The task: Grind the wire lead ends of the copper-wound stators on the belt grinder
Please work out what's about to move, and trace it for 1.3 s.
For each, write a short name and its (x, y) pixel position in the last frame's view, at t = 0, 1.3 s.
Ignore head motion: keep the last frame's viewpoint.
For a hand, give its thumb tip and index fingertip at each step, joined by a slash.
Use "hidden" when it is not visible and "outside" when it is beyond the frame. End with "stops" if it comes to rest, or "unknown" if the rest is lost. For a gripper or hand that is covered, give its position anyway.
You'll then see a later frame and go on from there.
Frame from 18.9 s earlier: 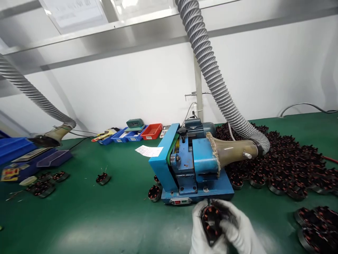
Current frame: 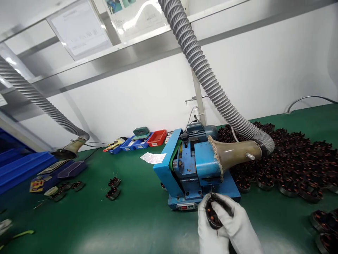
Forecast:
black copper-wound stator: (217, 212) (213, 195)
left hand: (224, 212)/(210, 194) (219, 198)/(210, 184)
right hand: (211, 203)/(209, 197) (214, 185)/(208, 184)

